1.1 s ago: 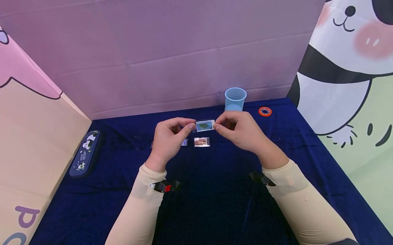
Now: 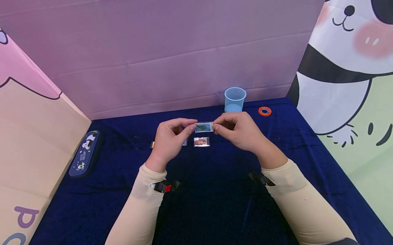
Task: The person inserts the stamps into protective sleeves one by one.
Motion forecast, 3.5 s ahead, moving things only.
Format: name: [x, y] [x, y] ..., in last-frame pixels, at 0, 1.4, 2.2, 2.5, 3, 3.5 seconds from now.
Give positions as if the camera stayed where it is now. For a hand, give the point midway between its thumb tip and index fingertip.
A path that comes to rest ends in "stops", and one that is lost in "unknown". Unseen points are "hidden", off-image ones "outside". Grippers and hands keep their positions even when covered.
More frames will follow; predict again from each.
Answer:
blue-green stamp in clear sleeve: [204, 127] [204, 127] [204, 128] [203, 127] [208, 130] [212, 133]
left hand: [203, 124] [203, 126] [203, 127] [203, 126] [208, 129] [214, 133]
right hand: [219, 127] [220, 127] [221, 127] [224, 123] [229, 120] [232, 118]

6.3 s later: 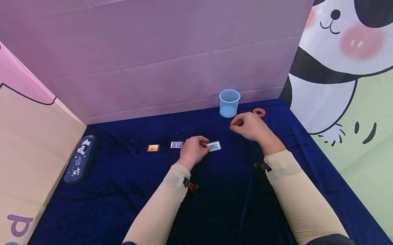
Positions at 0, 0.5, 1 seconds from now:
left hand: [217, 144] [217, 141] [205, 137]

